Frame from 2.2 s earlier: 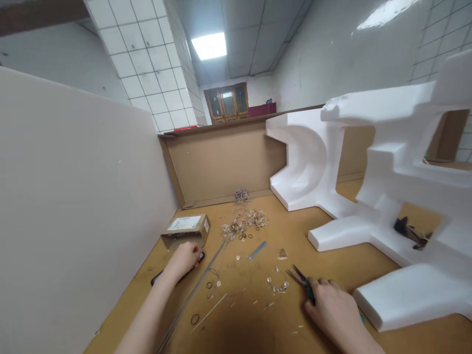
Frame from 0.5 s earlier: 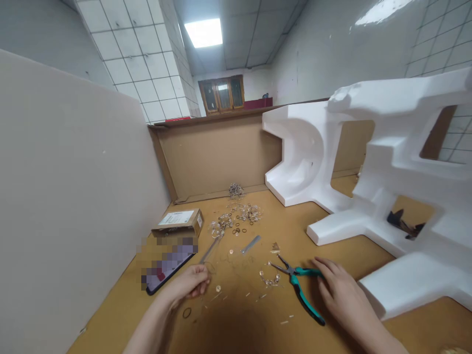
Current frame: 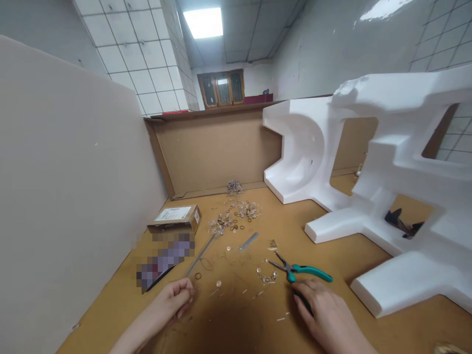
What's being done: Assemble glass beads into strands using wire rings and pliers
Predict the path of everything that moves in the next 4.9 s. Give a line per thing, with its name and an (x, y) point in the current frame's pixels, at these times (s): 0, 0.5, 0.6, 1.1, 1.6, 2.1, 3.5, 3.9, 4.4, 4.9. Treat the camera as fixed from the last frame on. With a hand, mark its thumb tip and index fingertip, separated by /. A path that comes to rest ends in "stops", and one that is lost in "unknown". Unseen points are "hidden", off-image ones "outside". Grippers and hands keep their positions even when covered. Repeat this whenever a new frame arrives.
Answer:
thin metal wire: hidden (187, 251) (189, 252) (193, 261) (232, 283) (253, 294) (262, 323) (260, 318) (256, 313) (250, 308)
left hand: (197, 290)/(191, 299) (184, 272)/(185, 279) (190, 273)/(190, 279) (190, 275)/(191, 281) (220, 293)/(227, 289) (247, 296)/(255, 304) (263, 325)/(264, 345) (258, 320)/(260, 336) (256, 312)/(257, 322) (248, 304)/(247, 315)
right hand: (301, 293)/(291, 287) (303, 280)/(296, 277) (303, 279)/(296, 279) (261, 349)/(257, 353) (259, 338)/(260, 351) (263, 299)/(259, 301) (261, 318)/(268, 332) (262, 319)/(267, 334) (289, 298)/(290, 268) (304, 291)/(301, 277)

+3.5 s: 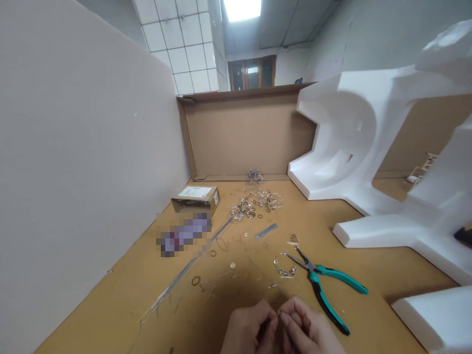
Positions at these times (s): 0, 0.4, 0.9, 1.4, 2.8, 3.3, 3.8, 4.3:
green-handled needle-nose pliers: (319, 278) (319, 278) (317, 275) (319, 273) (292, 297) (293, 300) (294, 305) (297, 298)
thin metal wire: (277, 315) (276, 309) (272, 303) (266, 295) (252, 278) (252, 278) (255, 288) (253, 279)
left hand: (278, 317)/(278, 338) (274, 310)/(273, 327) (273, 301)/(272, 313) (265, 292)/(261, 302) (251, 278)/(252, 290) (252, 275)/(252, 285) (248, 276)/(252, 281) (252, 275)/(250, 286)
right hand: (278, 309)/(283, 326) (280, 311)/(283, 328) (311, 297)/(314, 266) (329, 296)/(326, 279) (306, 311)/(293, 289) (309, 315)/(295, 293) (310, 324)/(288, 305) (315, 317)/(299, 299)

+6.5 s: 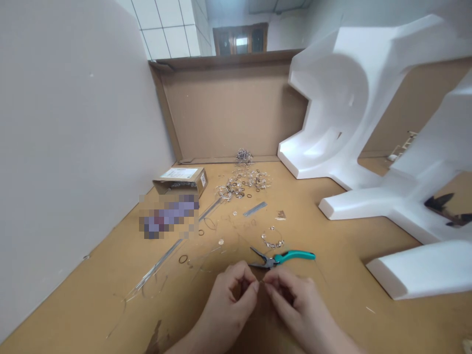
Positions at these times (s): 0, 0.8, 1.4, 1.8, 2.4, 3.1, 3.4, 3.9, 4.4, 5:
green-handled needle-nose pliers: (277, 262) (277, 262) (277, 262) (277, 262) (276, 266) (291, 275) (296, 268) (286, 268) (283, 271) (282, 283)
thin metal wire: (261, 282) (263, 279) (265, 281) (263, 290) (243, 260) (238, 242) (241, 244) (240, 243) (242, 247) (238, 254)
left hand: (255, 284)/(253, 298) (261, 275)/(259, 291) (260, 274)/(261, 283) (250, 265)/(262, 271) (239, 254)/(256, 262) (217, 241)/(235, 238) (219, 243)/(236, 240) (221, 250)/(235, 241) (230, 262)/(244, 246) (224, 258)/(241, 248)
right hand: (266, 285)/(265, 294) (263, 280)/(266, 285) (273, 279)/(274, 289) (274, 268)/(274, 278) (286, 283)/(281, 248) (294, 295)/(289, 253) (309, 283)/(301, 268) (301, 286)/(294, 277) (298, 286)/(292, 278) (297, 298)/(286, 291)

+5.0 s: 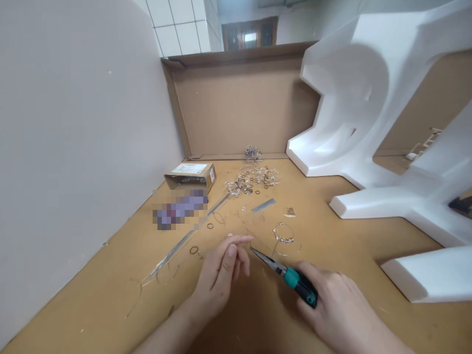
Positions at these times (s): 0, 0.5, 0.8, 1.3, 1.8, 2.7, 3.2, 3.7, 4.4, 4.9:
green-handled needle-nose pliers: (292, 277) (309, 300) (297, 281) (298, 268) (296, 271) (289, 269) (292, 260) stops
thin metal wire: (250, 246) (258, 260) (251, 249) (246, 265) (245, 271) (255, 258) (270, 264) (277, 275) (274, 267) (270, 286)
left hand: (236, 249)/(252, 240) (239, 240)/(257, 250) (236, 235)/(252, 235) (235, 238)/(248, 239) (237, 240)/(252, 242) (232, 238)/(248, 238) (249, 247)/(265, 247) (273, 276)/(276, 286) (265, 260)/(268, 262) (259, 265)/(261, 247)
right hand: (308, 292)/(296, 286) (341, 323)/(323, 332) (315, 296)/(298, 288) (305, 271)/(294, 253) (307, 276)/(293, 261) (293, 280)/(286, 256) (284, 262)/(277, 267) (278, 272)/(280, 283) (287, 264)/(280, 264) (286, 264)/(284, 268)

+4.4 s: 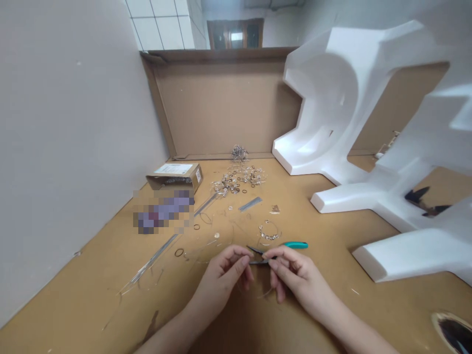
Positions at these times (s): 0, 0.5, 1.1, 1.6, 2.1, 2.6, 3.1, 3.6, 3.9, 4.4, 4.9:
green-handled needle-nose pliers: (273, 255) (273, 255) (273, 255) (281, 266) (291, 260) (285, 276) (307, 246) (280, 276) stops
thin metal wire: (258, 263) (254, 281) (260, 265) (245, 256) (251, 248) (242, 239) (250, 237) (244, 247) stops
left hand: (250, 256)/(253, 259) (244, 261)/(245, 244) (254, 277)/(262, 277) (243, 258)/(245, 270) (234, 248)/(241, 252) (230, 247)/(237, 256) (224, 240)/(232, 246) (232, 245)/(239, 254) (232, 246)/(239, 255) (233, 248)/(241, 258) (237, 247)/(245, 257)
right hand: (270, 259)/(264, 259) (269, 259)/(268, 263) (270, 264)/(267, 263) (286, 277)/(277, 256) (304, 277)/(294, 255) (294, 295)/(282, 297) (307, 250)/(287, 251) (289, 295)/(272, 294) (289, 297)/(273, 296) (288, 296)/(274, 296) (283, 297)/(272, 295)

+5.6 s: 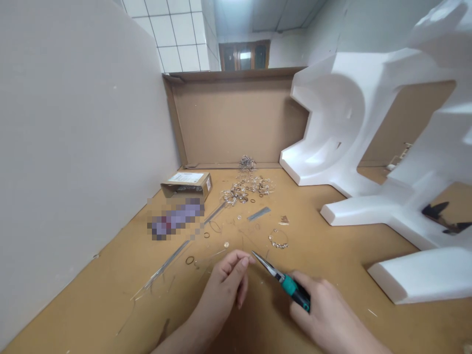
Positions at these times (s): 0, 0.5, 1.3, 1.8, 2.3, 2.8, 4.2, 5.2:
thin metal wire: (251, 254) (250, 253) (247, 243) (268, 262) (273, 240) (284, 236) (279, 255) (283, 244)
small clear glass bead: hidden hidden hidden hidden hidden (251, 219) (274, 238) (275, 236)
left hand: (247, 256)/(256, 261) (245, 255)/(254, 258) (240, 252)/(242, 252) (257, 264)/(260, 271) (233, 220)/(234, 220) (253, 220)/(252, 219) (271, 236)/(272, 236) (273, 235)/(269, 231)
right hand: (294, 300)/(294, 302) (295, 297)/(290, 300) (298, 288)/(285, 269) (280, 275)/(273, 284) (296, 233)/(283, 234) (304, 234)/(290, 235) (304, 237)/(289, 240) (311, 238)/(299, 238)

